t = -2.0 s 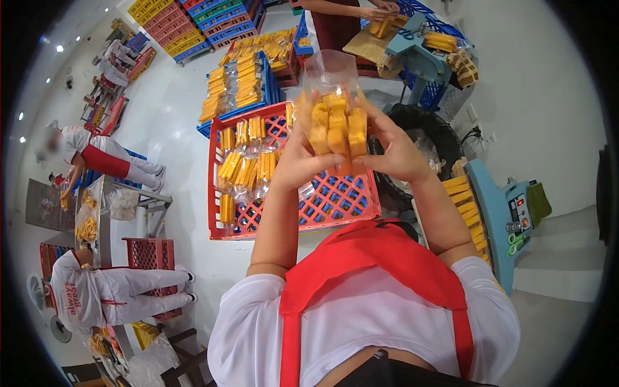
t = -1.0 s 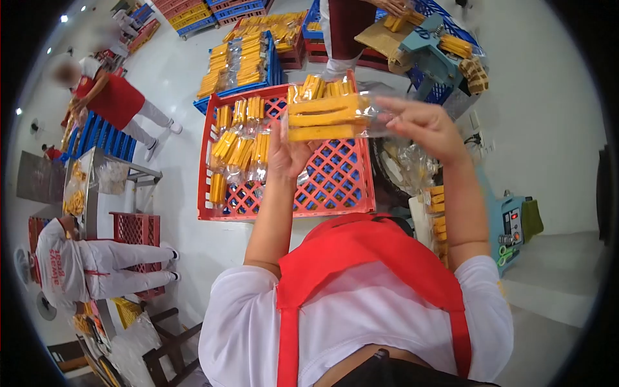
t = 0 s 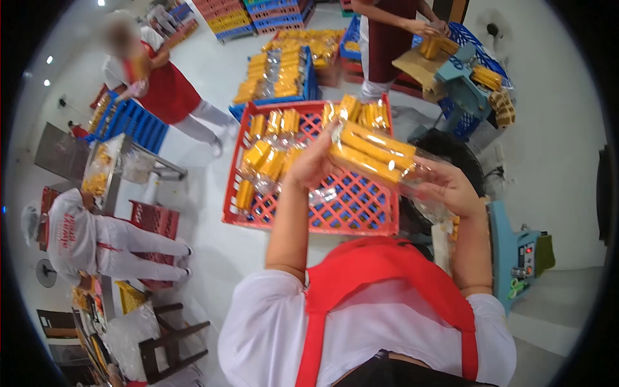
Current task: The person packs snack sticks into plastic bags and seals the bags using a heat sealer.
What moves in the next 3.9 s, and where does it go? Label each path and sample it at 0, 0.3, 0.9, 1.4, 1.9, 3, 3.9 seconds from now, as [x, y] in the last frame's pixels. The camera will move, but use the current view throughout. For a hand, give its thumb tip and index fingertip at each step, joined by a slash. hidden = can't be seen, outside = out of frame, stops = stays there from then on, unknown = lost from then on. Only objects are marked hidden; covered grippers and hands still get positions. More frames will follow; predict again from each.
clear bag of yellow snack sticks: [377, 157] [374, 158] [368, 156] [371, 160] [379, 167] [414, 164] [452, 167]
left hand: [329, 135]/[338, 121] [332, 165]/[333, 123] [321, 156]/[341, 134] [308, 149]/[329, 119] [324, 151]/[344, 122] [374, 152]/[356, 131] [448, 143]/[461, 150]
right hand: [422, 190]/[413, 161] [416, 196]/[411, 165] [415, 177]/[413, 157] [444, 196]/[444, 183] [426, 206]/[437, 193] [422, 130]/[418, 128] [477, 152]/[466, 145]

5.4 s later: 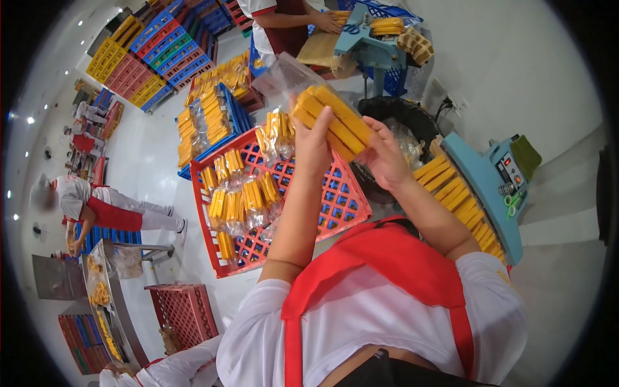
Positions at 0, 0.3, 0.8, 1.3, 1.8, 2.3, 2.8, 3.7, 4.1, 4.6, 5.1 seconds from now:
clear bag of yellow snack sticks: [327, 118] [338, 131] [353, 144] [356, 140] [317, 211] [326, 213] [345, 210] stops
clear bag of yellow snack sticks: [253, 196] [253, 196] [253, 196] [253, 196] [253, 196] [253, 196] [253, 196] [276, 174] [291, 134] [295, 138] [301, 136]
left hand: [324, 111]/[306, 94] [331, 129]/[317, 92] [330, 124]/[345, 112] [333, 124]/[351, 118] [296, 190]/[319, 183] [296, 247]/[300, 247] [258, 223]/[258, 225] [213, 124]/[216, 120] [269, 160]/[257, 149] [264, 165]/[259, 157] [236, 185]/[246, 183]
right hand: [380, 130]/[365, 119] [371, 136]/[350, 124] [343, 119]/[341, 87] [331, 115]/[330, 127] [312, 134]/[310, 134] [322, 207]/[328, 211] [358, 216]/[356, 217] [287, 174]/[269, 172] [297, 150]/[284, 137] [297, 159]/[289, 140] [310, 154]/[293, 149]

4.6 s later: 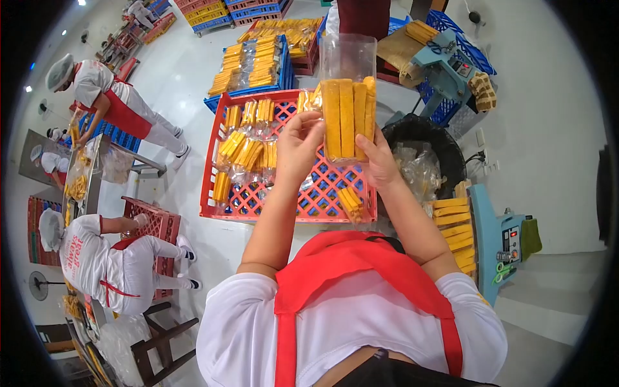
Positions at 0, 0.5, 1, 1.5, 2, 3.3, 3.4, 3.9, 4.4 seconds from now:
clear bag of yellow snack sticks: [348, 116] [355, 117] [329, 124] [330, 137] [349, 142] [371, 151] [393, 158] [441, 167] [442, 154]
left hand: [323, 124]/[320, 116] [283, 131]/[292, 134] [328, 132]/[330, 120] [309, 142]/[334, 131] [261, 138]/[318, 120] [353, 173]/[350, 117] [391, 186]/[394, 132] [447, 136]/[466, 159] [436, 128]/[459, 145]
right hand: [359, 135]/[356, 114] [372, 137]/[354, 124] [356, 147]/[359, 114] [359, 139]/[361, 113] [414, 124]/[412, 125] [403, 127]/[391, 138] [408, 119]/[401, 137] [460, 142]/[462, 130] [472, 143]/[466, 136]

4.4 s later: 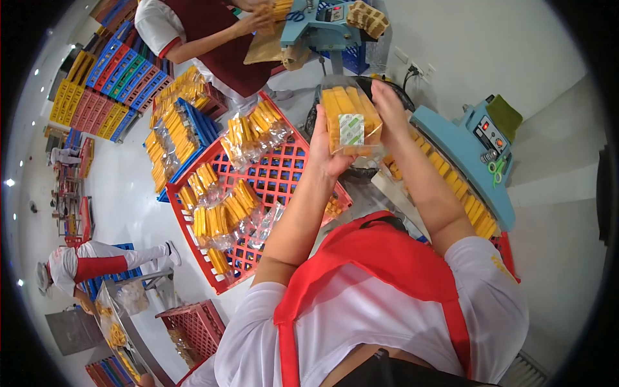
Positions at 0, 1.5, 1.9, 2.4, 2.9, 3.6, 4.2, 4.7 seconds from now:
clear bag of yellow snack sticks: [352, 118] [267, 216] [291, 223] [306, 214] stops
clear bag of yellow snack sticks: [247, 197] [247, 197] [247, 197] [247, 197] [237, 205] [225, 165] [242, 198] [250, 183]
left hand: [321, 107]/[356, 103] [229, 206]/[259, 196] [283, 221]/[296, 214] [268, 223]/[273, 224] [229, 209]/[230, 211] [185, 188]/[162, 175] [202, 204]/[230, 168] [196, 221]/[213, 185]
right hand: [371, 87]/[363, 83] [299, 172]/[300, 172] [304, 231]/[307, 234] [322, 235]/[324, 239] [308, 219]/[308, 221] [249, 174]/[232, 163] [255, 164]/[250, 122] [294, 124]/[295, 128]

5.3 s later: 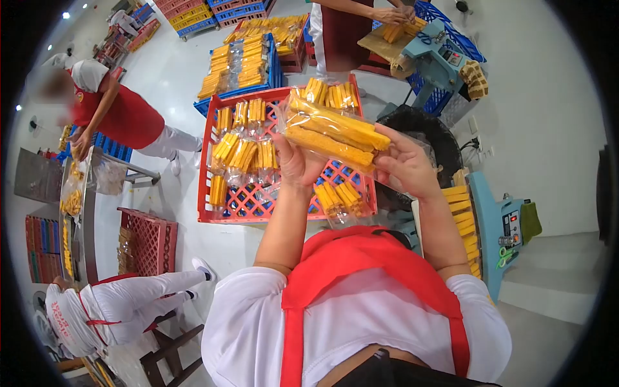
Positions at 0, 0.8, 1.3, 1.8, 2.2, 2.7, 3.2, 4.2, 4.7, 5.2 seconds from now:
clear bag of yellow snack sticks: [334, 134] [354, 116] [419, 116] [452, 145] [464, 166] [466, 171] [458, 169] [451, 148] [448, 140] [466, 168]
yellow snack stick: hidden [382, 114] [483, 206] hidden hidden hidden hidden [479, 254] hidden hidden
yellow snack stick: hidden hidden hidden hidden [467, 169] [477, 173] [486, 206] [469, 223] [485, 220] [484, 195]
left hand: [273, 138]/[303, 103] [317, 107]/[332, 90] [402, 93]/[415, 89] [444, 119]/[454, 118] [456, 146]/[474, 143] [447, 143]/[468, 145] [445, 139]/[463, 141] [435, 119]/[458, 118] [430, 114]/[450, 112] [456, 137]/[475, 137]
right hand: [382, 159]/[375, 127] [402, 135]/[398, 121] [489, 234]/[488, 224] [485, 229]/[490, 216] [469, 207]/[477, 193] [478, 211]/[485, 199] [485, 237]/[495, 228] [464, 243]/[470, 239] [485, 252]/[494, 245] [483, 232]/[494, 223]

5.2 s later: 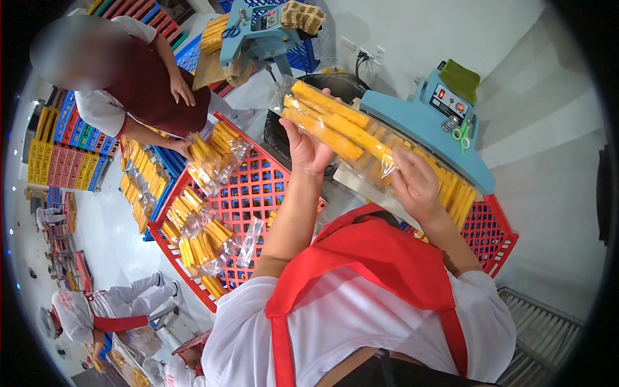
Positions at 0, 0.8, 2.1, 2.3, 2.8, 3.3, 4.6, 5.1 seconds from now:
clear bag of yellow snack sticks: [329, 122] [306, 115] [313, 123] [308, 133] [287, 156] [264, 169] [288, 146] [247, 225]
left hand: [279, 120]/[306, 90] [263, 121]/[281, 97] [283, 126]/[293, 105] [235, 134]/[234, 105] [237, 157]/[250, 136] [229, 168]/[248, 156] [269, 130]/[292, 125] [242, 225]/[232, 213]
right hand: [394, 170]/[395, 154] [448, 189]/[448, 175] [365, 151]/[365, 118] [371, 154]/[369, 109] [338, 161]/[320, 134] [314, 156]/[300, 142] [280, 112]/[285, 93] [251, 207]/[260, 210]

